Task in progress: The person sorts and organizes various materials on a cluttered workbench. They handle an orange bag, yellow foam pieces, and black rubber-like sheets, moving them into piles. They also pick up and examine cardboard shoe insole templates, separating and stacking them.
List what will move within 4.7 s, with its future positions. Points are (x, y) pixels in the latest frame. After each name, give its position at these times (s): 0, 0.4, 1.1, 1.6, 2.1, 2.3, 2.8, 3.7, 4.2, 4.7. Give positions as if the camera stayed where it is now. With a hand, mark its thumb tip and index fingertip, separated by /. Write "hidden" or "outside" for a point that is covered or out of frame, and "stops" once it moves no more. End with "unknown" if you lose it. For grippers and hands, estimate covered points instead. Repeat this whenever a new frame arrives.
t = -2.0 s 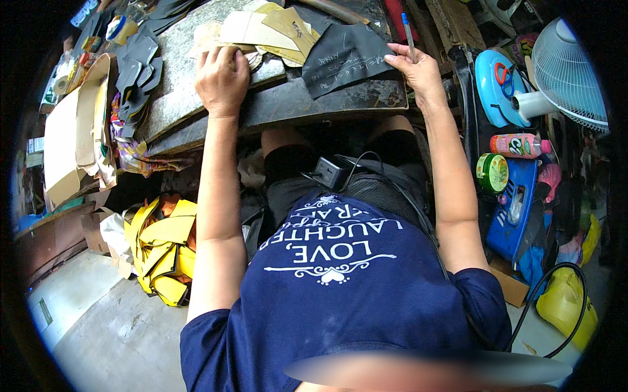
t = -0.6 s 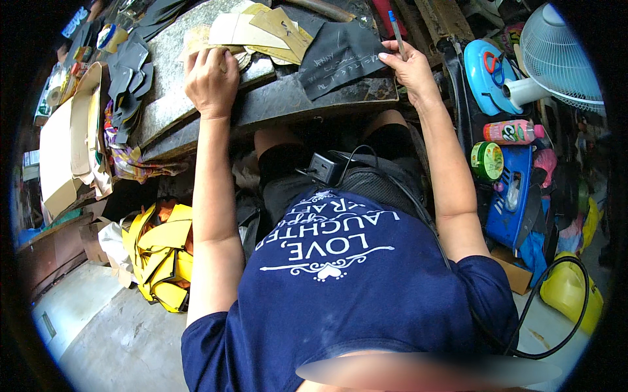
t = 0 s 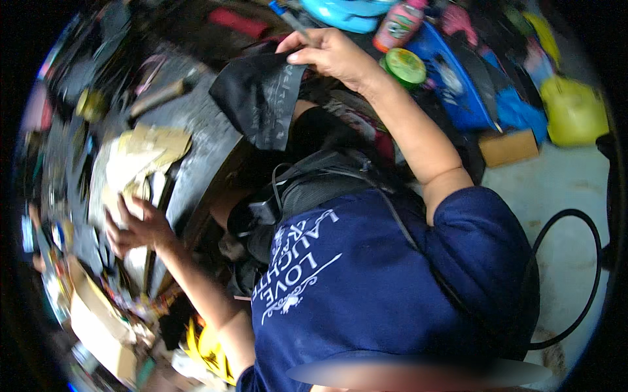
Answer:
black sheet with handwriting: (260, 96) (402, 67) hidden hidden hidden hidden hidden hidden hidden hidden
pen with blue cap: (292, 23) (377, 34) (458, 65) (491, 47) (217, 104) (166, 152) (149, 170) (123, 159) (130, 160) (130, 161)
stack of cardboard templates: (142, 162) (142, 162) (142, 162) (142, 162) (142, 162) (134, 171) (121, 186) (123, 205) (117, 203) (118, 201)
left hand: (131, 192)/(120, 192) (186, 130)/(173, 118) (136, 188)/(130, 182) (148, 188)/(138, 184) (141, 195)/(123, 201) (141, 193)/(122, 203) (141, 192)/(124, 200) (131, 208)/(111, 224) (125, 202)/(108, 208) (98, 174)/(83, 182)
right hand: (288, 63)/(276, 56) (453, 54)/(444, 41) (460, 67)/(467, 74) (478, 49)/(487, 49) (224, 104)/(214, 94) (172, 155)/(154, 128) (161, 175)/(134, 147) (129, 162)/(125, 150) (133, 166)/(123, 163) (133, 163)/(119, 155)

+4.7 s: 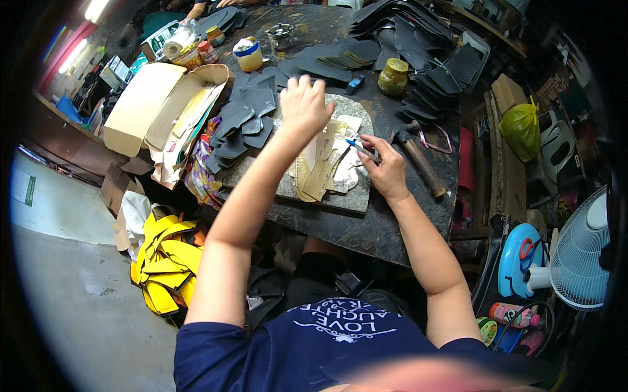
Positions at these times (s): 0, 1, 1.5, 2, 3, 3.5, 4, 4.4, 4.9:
pen with blue cap: (362, 150) (365, 155) (358, 154) (358, 153) (448, 132) (444, 178) (432, 203) (428, 201) (443, 190)
thick stack of black insole pieces: (348, 54) (350, 53) (351, 52) (342, 45) (415, 144) (417, 178) (408, 188) (418, 181) (404, 187)
left hand: (333, 105)/(320, 86) (334, 73)/(344, 53) (342, 67)/(343, 54) (344, 59)/(345, 49) (369, 176)/(393, 152) (398, 229)/(407, 203) (412, 202)/(398, 165) (413, 202)/(396, 170) (328, 115)/(321, 92)
right hand: (361, 154)/(364, 136) (361, 157)/(369, 133) (360, 160)/(366, 133) (360, 159)/(366, 133) (440, 145)/(409, 146) (416, 196)/(418, 184) (409, 218)/(429, 170) (414, 210)/(432, 174) (432, 187)/(442, 167)

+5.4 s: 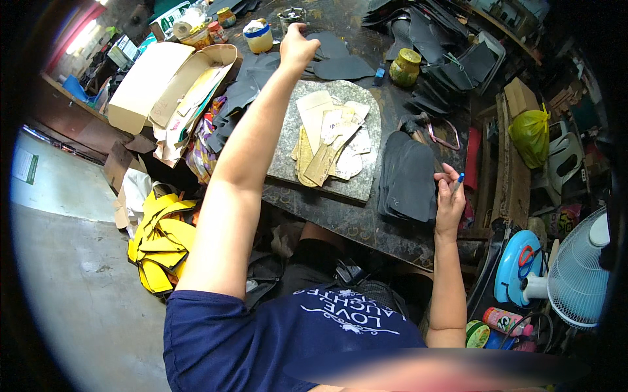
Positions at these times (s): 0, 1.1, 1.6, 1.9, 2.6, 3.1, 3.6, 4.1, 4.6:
pen with blue cap: (457, 185) (461, 194) (458, 190) (464, 185) (466, 155) (442, 137) (445, 138) (478, 142) (431, 146)
thin bunch of black insole pieces: (336, 59) (322, 47) (322, 51) (342, 73) (406, 164) (406, 155) (395, 156) (402, 157) (399, 160)
left hand: (318, 42)/(305, 28) (331, 73)/(337, 51) (322, 43)/(332, 36) (350, 39)/(366, 22) (405, 217)/(427, 177) (385, 161)/(383, 143) (352, 141)/(349, 120) (343, 159)/(349, 128) (367, 166)/(360, 133)
right hand: (443, 179)/(444, 166) (442, 184)/(446, 170) (438, 181)/(445, 166) (447, 178)/(446, 167) (446, 167)/(440, 167) (423, 162)/(428, 150) (423, 162)/(431, 152) (449, 155)/(454, 152) (417, 165)/(425, 156)

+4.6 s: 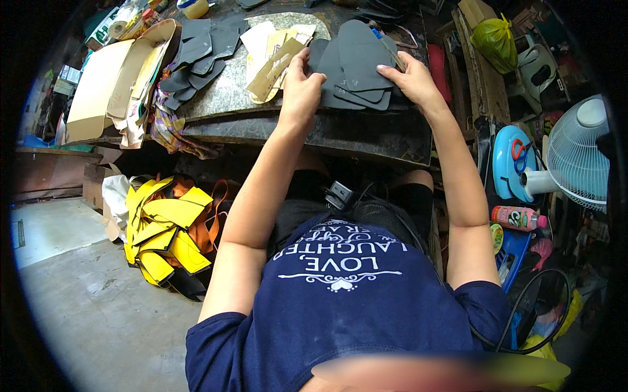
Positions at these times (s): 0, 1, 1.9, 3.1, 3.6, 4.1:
pen with blue cap: (388, 47) (431, 39) (391, 67) (409, 31) (418, 51) (427, 55)
stack of cardboard templates: (275, 59) (275, 59) (262, 31) (260, 39) stops
thick stack of black insole pieces: (378, 94) (382, 96) (356, 87) (361, 82) (369, 64) (370, 67)
thin bunch of black insole pieces: (357, 64) (380, 55) (360, 60) (361, 53) (359, 34) (363, 28)
wooden-handled hammer: hidden hidden hidden (375, 21) (386, 23) (397, 25)
left hand: (325, 74)/(310, 48) (342, 77)/(336, 57) (275, 57)/(258, 34) (357, 100)/(333, 54) (368, 93)/(364, 55) (301, 14)/outside
right hand: (377, 67)/(384, 59) (397, 64)/(410, 50) (371, 78)/(389, 66) (399, 41)/(398, 46) (393, 62)/(396, 49) (415, 53)/(416, 43)

